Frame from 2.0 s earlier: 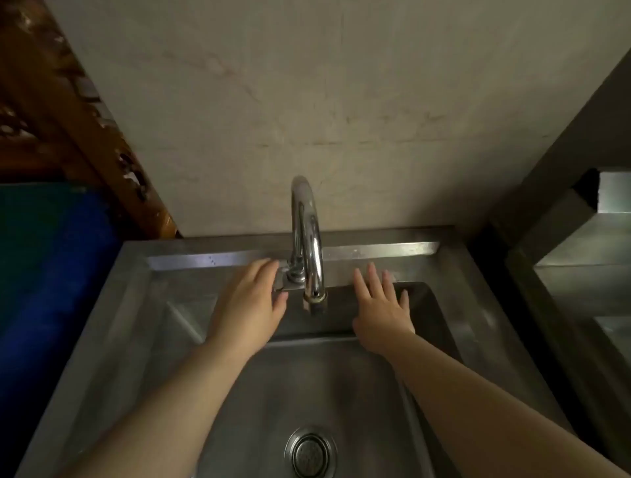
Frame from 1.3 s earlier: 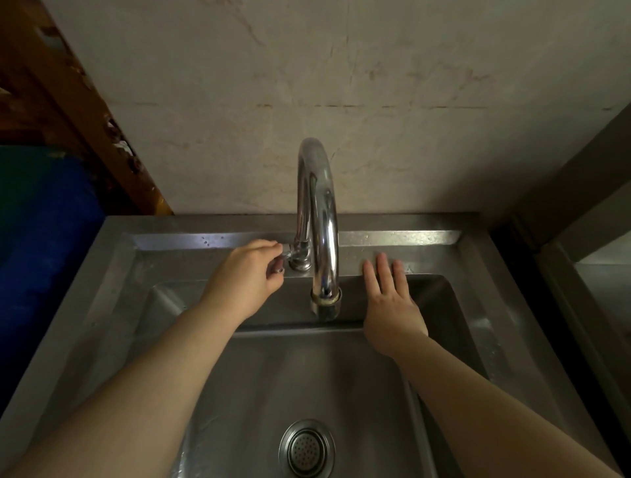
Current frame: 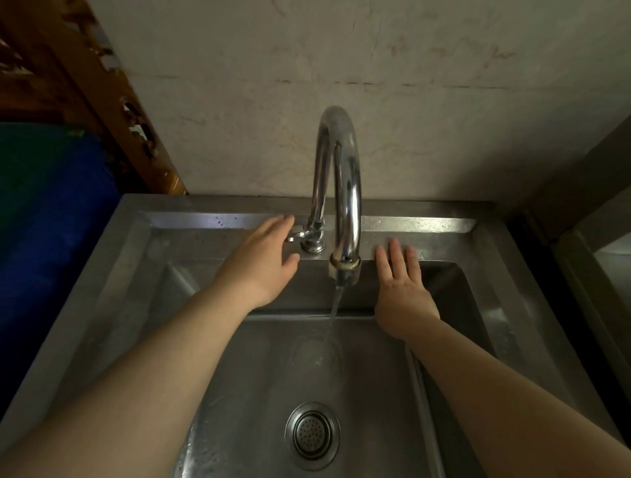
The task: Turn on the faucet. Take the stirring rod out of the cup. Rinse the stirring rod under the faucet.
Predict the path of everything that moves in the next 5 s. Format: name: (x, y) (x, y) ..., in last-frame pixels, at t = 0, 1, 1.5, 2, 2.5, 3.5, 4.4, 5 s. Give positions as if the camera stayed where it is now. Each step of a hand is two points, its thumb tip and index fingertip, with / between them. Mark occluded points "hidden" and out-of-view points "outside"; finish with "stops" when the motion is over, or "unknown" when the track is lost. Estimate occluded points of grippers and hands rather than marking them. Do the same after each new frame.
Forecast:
twisted metal stirring rod: hidden hidden hidden hidden hidden hidden (331, 422) (411, 369)
right hand: (391, 297)/(385, 240) outside unknown

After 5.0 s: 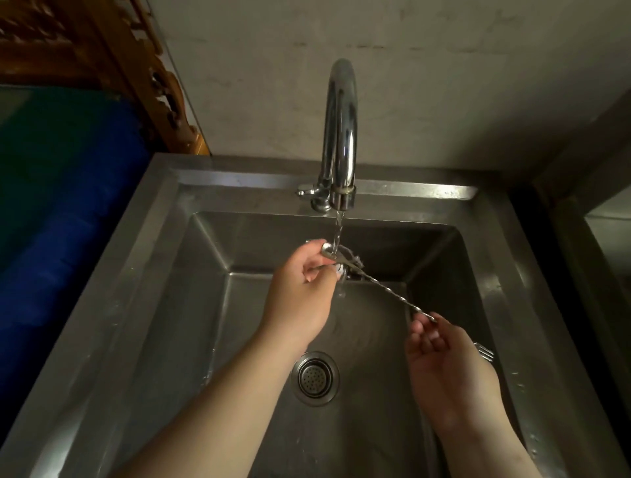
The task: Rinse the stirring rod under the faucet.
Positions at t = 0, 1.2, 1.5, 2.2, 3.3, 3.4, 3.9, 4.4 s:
twisted metal stirring rod: (399, 298) (339, 299) (342, 291) (322, 257) (315, 289) (320, 285) (332, 299) (363, 344)
left hand: (336, 266)/(335, 239) (337, 220)/(349, 219) (320, 211)/(332, 204) (306, 235)/(310, 235) (321, 305)/(322, 303) (325, 304)/(326, 304) (323, 277)/(325, 280) (301, 285)/(291, 256)
right hand: (428, 319)/(422, 310) (335, 226)/(316, 267) (331, 252)/(313, 267) (332, 261)/(329, 282) (315, 235)/(315, 251) (318, 232)/(319, 251) (359, 358)/(358, 362) (356, 384)/(353, 390)

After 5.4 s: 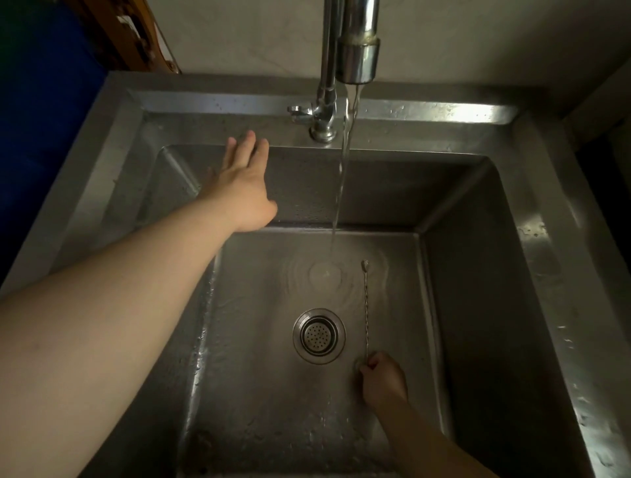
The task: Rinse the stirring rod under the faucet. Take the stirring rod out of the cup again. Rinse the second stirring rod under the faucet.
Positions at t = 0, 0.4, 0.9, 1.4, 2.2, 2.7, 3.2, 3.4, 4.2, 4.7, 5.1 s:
twisted metal stirring rod: hidden hidden outside outside outside outside (181, 282) (336, 251) (436, 248) (355, 256) (346, 244)
left hand: (268, 204)/(261, 137) (249, 225)/(232, 177) unknown
right hand: (365, 366)/(366, 373) (345, 373)/(337, 378) outside unknown

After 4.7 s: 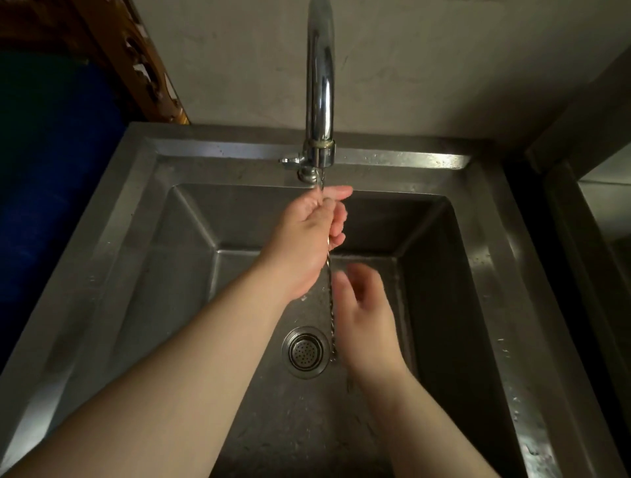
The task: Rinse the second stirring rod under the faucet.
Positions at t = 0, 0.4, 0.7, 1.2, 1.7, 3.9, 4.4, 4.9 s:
twisted metal stirring rod: (330, 281) (320, 271) (315, 282) (309, 255) (307, 234) (330, 339) (332, 335) (328, 329)
left hand: (330, 206)/(352, 195) (321, 193)/(345, 192) (317, 203)/(340, 211) (304, 203)/(324, 202) (304, 214)/(323, 211) (190, 296)/(166, 260) (189, 293)/(166, 254) (191, 295)/(169, 260)
right hand: (334, 271)/(336, 269) (316, 201)/(299, 255) (316, 203)/(291, 241) (302, 226)/(289, 248) (309, 228)/(298, 247) (335, 362)/(331, 356) (330, 373)/(324, 377) (338, 356)/(334, 362)

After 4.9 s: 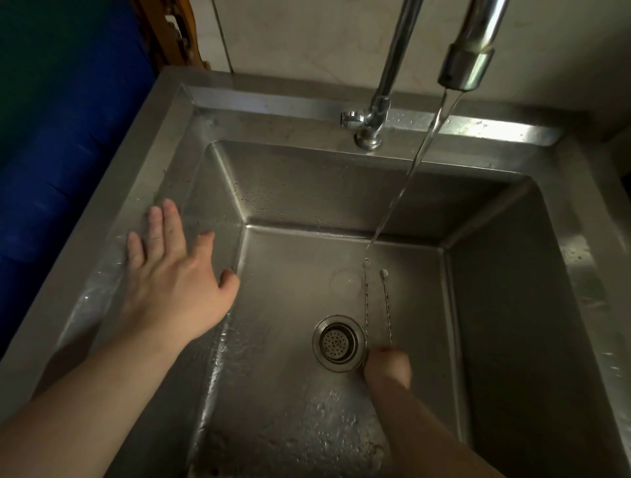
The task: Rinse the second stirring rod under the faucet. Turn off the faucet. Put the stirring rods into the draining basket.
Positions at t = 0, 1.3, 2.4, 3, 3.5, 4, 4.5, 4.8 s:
twisted metal stirring rod: (388, 327) (388, 327) (390, 323) (392, 329) (405, 316) hidden hidden hidden
twisted metal stirring rod: (367, 320) (368, 313) (371, 316) (367, 318) (376, 303) hidden hidden hidden
left hand: (228, 269)/(204, 227) (230, 271)/(207, 234) (366, 333)/(356, 330) (358, 344)/(354, 350) (359, 348)/(359, 355) outside unknown
right hand: (377, 351)/(371, 356) (365, 186)/(346, 124) (393, 330)/(396, 329) (396, 343)/(394, 349) (401, 340)/(398, 347) outside unknown

